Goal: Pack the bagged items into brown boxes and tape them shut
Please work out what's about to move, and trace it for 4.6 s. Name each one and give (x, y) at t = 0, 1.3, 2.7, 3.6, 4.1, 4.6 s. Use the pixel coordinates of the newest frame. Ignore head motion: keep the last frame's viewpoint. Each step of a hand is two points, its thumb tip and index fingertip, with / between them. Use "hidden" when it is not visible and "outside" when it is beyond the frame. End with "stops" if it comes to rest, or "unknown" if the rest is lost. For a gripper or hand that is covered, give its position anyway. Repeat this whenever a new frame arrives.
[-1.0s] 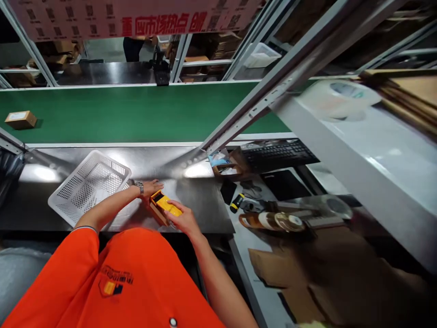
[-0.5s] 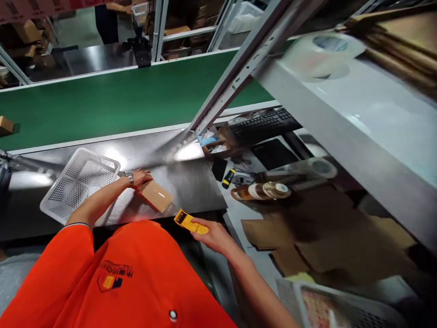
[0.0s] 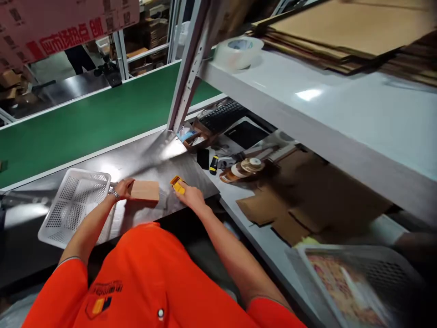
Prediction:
white shipping label: hidden (91, 222) hidden (118, 202) (151, 218) (149, 216)
left hand: (133, 200)/(136, 183) (140, 199)/(136, 207) unknown
right hand: (176, 194)/(178, 183) (144, 190)/(150, 181) (139, 199)/(146, 184) (125, 194)/(124, 197) unknown

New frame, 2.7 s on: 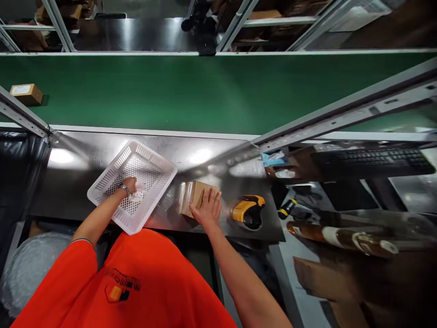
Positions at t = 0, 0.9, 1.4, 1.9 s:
small brown cardboard box: (199, 200) (208, 203) stops
white shipping label: hidden (197, 209) (233, 247) (245, 252)
right hand: (191, 202)/(205, 189) (200, 200)/(187, 197) unknown

